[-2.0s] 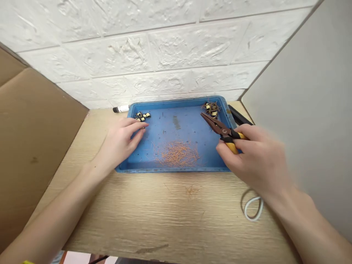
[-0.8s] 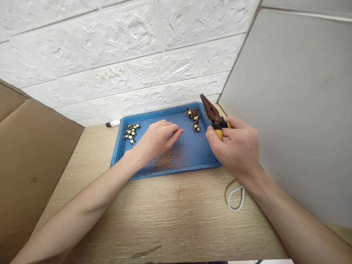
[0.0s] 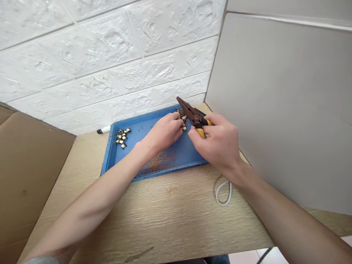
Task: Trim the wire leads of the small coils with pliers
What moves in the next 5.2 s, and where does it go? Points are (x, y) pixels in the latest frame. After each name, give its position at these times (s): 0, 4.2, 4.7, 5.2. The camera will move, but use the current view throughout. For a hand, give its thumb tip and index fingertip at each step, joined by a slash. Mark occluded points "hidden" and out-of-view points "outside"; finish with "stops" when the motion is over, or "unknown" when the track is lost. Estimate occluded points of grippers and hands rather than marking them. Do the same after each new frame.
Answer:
yellow-handled needle-nose pliers: (199, 122) (168, 138) stops

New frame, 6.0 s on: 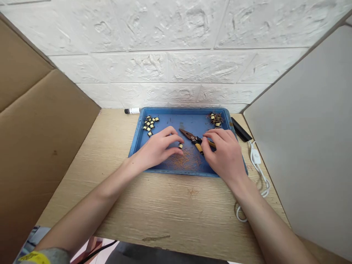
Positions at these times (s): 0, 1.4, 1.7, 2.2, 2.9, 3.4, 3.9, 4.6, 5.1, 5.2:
small yellow and black coil: (180, 146) (173, 145) stops
left hand: (181, 150)/(182, 145) (176, 148)/(175, 144) (176, 147)/(174, 143) (178, 149)/(174, 145) stops
right hand: (197, 140)/(200, 130) (202, 137)/(201, 142) (203, 137)/(205, 146) (199, 138)/(210, 149) (201, 140)/(215, 155) (201, 140)/(216, 155) (202, 140)/(216, 155) (198, 143)/(208, 151) (197, 143)/(205, 149) (197, 144)/(204, 148)

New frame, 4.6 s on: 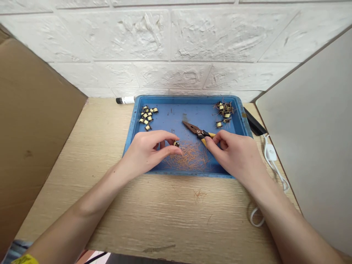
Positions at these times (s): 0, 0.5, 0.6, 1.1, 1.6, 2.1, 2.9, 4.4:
yellow-handled needle-nose pliers: (203, 135) (203, 135) (203, 135) (203, 135) (203, 135) (203, 135) (204, 135) (242, 121)
right hand: (206, 138)/(219, 148) (203, 139)/(213, 145) (203, 139)/(212, 143) (203, 141)/(209, 138) (205, 136)/(213, 139) (205, 148)/(212, 137) (206, 147)/(210, 135) (251, 128)/(224, 132)

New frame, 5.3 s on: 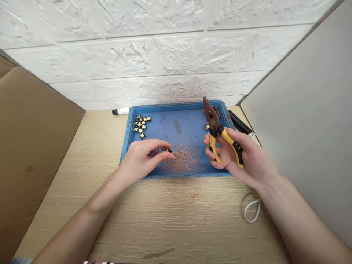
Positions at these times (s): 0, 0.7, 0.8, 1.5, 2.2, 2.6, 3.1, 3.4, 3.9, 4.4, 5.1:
yellow-handled needle-nose pliers: (217, 130) (215, 135) (216, 134) (219, 134) (176, 137) (174, 138) (177, 135) (180, 133) (178, 137) (179, 139) (182, 132)
small yellow and black coil: (169, 150) (169, 150) (169, 150) (162, 150) (167, 157) (164, 156) (168, 153) (168, 151) (167, 155) stops
left hand: (177, 152)/(172, 149) (177, 151)/(172, 150) (177, 151)/(172, 150) (174, 152)/(159, 151) (187, 162)/(161, 156) (181, 159)/(163, 153) (179, 154)/(167, 153) (175, 151)/(171, 150) (177, 155)/(174, 162) (175, 158)/(175, 164) (174, 153)/(171, 162)
right hand: (221, 127)/(213, 138) (218, 132)/(228, 155) (220, 130)/(231, 156) (207, 145)/(214, 158) (165, 153)/(172, 164) (164, 149)/(168, 161) (169, 145)/(171, 156) (169, 144)/(170, 157) (170, 148)/(171, 160) (170, 148)/(171, 159) (173, 139)/(176, 155)

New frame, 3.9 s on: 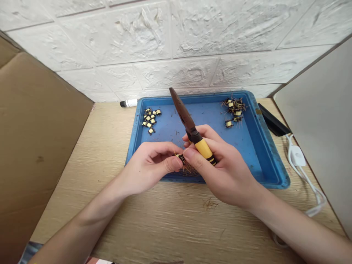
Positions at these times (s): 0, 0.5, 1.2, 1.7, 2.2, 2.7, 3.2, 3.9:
yellow-handled needle-nose pliers: (195, 136) (196, 138) (202, 130) (200, 131) (199, 133) stops
right hand: (184, 149)/(185, 165) (184, 149)/(185, 163) (189, 139)/(191, 159) (191, 147)/(189, 159) (188, 151)/(187, 163) (188, 154)/(188, 164) (187, 153)/(188, 165) (187, 158)/(187, 164)

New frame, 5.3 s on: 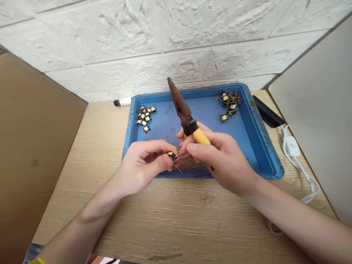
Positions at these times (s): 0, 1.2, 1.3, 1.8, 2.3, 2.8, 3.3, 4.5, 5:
left hand: (187, 159)/(178, 164) (190, 155)/(180, 159) (189, 156)/(180, 159) (190, 158)/(180, 161) (190, 158)/(180, 163) (190, 159)/(180, 164) (192, 161)/(186, 167) (190, 158)/(179, 167) (188, 156)/(179, 166)
right hand: (184, 145)/(182, 157) (184, 146)/(184, 157) (184, 146)/(183, 157) (184, 148)/(182, 158) (183, 142)/(185, 156) (174, 147)/(182, 162) (174, 147)/(177, 159) (177, 144)/(180, 153) (167, 149)/(181, 162)

